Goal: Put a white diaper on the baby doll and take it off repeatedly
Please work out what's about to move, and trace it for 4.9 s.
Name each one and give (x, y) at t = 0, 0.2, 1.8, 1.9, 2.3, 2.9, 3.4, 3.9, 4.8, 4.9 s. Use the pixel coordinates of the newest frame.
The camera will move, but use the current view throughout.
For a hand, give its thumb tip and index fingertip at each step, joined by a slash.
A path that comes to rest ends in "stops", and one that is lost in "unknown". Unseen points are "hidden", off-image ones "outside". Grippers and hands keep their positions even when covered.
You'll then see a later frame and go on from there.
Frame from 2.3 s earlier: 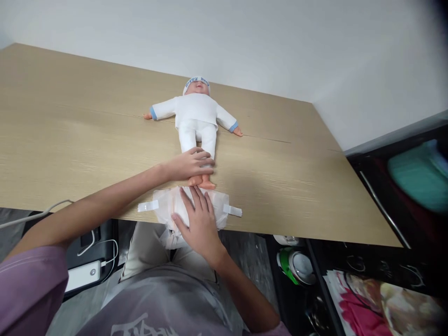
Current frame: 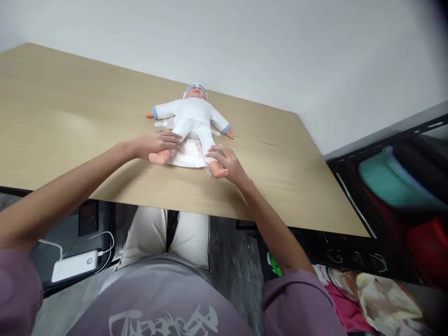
baby doll in white outfit: (194, 119) (193, 120) (191, 128) stops
white diaper: (190, 153) (190, 153) (191, 140) (191, 138) (191, 146) (190, 145) (189, 144) (192, 142) (185, 142) (185, 142)
left hand: (169, 159)/(182, 154) (161, 158)/(178, 158) (185, 116)/(182, 122) (181, 115)/(180, 116) (210, 133)/(209, 129) (209, 146)/(210, 131) (206, 144)/(208, 131) (208, 137)/(210, 119) (163, 136)/(157, 134) (163, 132)/(159, 128)
right hand: (214, 162)/(205, 158) (216, 163)/(205, 160) (208, 124)/(207, 129) (211, 127)/(211, 131) (216, 146)/(221, 148) (216, 141)/(221, 151) (203, 125)/(207, 134) (207, 144)/(202, 130) (173, 133)/(179, 117) (174, 134)/(179, 116)

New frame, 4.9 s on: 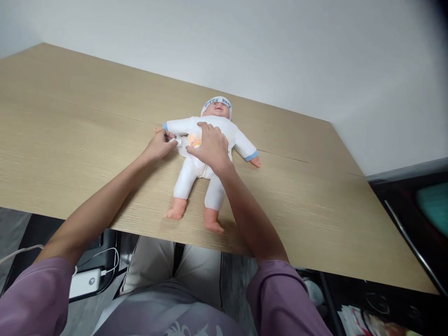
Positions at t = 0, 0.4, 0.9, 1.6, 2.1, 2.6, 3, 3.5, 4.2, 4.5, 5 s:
white diaper: (199, 155) (202, 161) (207, 158) (207, 157) (209, 159) (211, 157) (211, 156) (211, 156) (212, 159) stops
left hand: (175, 143)/(172, 139) (197, 141)/(198, 130) (201, 131)/(202, 131) (201, 134)/(193, 135) (201, 183)/(196, 185) (204, 171)/(192, 171) (202, 170)/(195, 168) (203, 171)/(193, 159) (207, 170)/(199, 168) (206, 165)/(200, 164) (208, 166)/(203, 164)
right hand: (188, 146)/(196, 126) (194, 144)/(196, 122) (195, 142)/(196, 127) (207, 140)/(200, 128) (212, 190)/(209, 192) (208, 176)/(209, 176) (206, 179)/(209, 171) (212, 175)/(211, 171) (207, 177)/(214, 171) (217, 171)/(222, 172) (215, 171)/(216, 176)

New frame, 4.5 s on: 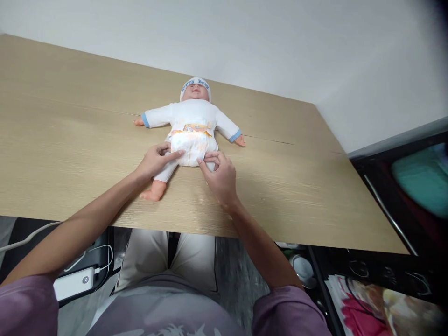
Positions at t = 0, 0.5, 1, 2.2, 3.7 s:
baby doll in white outfit: (193, 128) (193, 128) (193, 128) (204, 288) (182, 291)
white diaper: (191, 146) (191, 146) (189, 146) (234, 332) (203, 332)
left hand: (186, 151)/(182, 153) (188, 152)/(185, 152) (183, 152)/(178, 149) (140, 304)/(142, 271) outside
right hand: (199, 158)/(205, 159) (198, 158)/(200, 163) (198, 164)/(199, 160) (244, 231)/(233, 212) (206, 286)/(201, 270)

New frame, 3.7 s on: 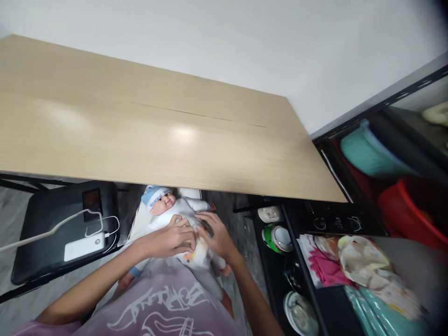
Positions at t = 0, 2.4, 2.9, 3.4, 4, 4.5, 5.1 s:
baby doll in white outfit: (181, 231) (171, 238) (172, 238) (171, 242) (165, 252) (183, 257) (186, 194)
white diaper: (196, 248) hidden hidden hidden (198, 191) stops
left hand: (196, 253)/(194, 253) (200, 266)/(211, 249) (201, 266)/(212, 248) (204, 266)/(213, 250) (128, 247)/(127, 237) (137, 248)/(129, 218) (153, 175)/(153, 160)
right hand: (198, 227)/(194, 217) (187, 200)/(193, 193) unknown

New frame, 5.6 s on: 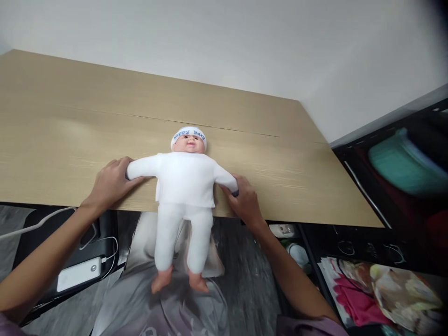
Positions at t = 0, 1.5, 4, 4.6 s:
baby doll in white outfit: (185, 196) (192, 123) (188, 113) (188, 113)
white diaper: (214, 261) hidden (184, 230) (181, 207)
left hand: (149, 176)/(135, 170) (158, 115)/(150, 107) unknown
right hand: (222, 185)/(226, 177) (221, 123)/(225, 117) (203, 223)/(209, 215) (179, 199)/(180, 180)

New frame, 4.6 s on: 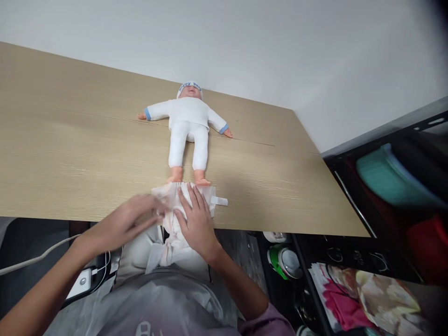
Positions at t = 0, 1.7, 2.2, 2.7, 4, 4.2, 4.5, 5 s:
baby doll in white outfit: (189, 122) (186, 109) (185, 111) (188, 121) (186, 134) stops
white diaper: (178, 219) hidden (187, 160) (187, 158) (190, 126) (189, 124) (187, 142) (187, 145)
left hand: (162, 217)/(173, 212) (213, 122)/(220, 105) (210, 140)/(216, 125) (165, 159)/(177, 153) (183, 109)/(178, 116) (184, 102)/(177, 111) (178, 121)/(170, 132) (177, 116)/(174, 116)

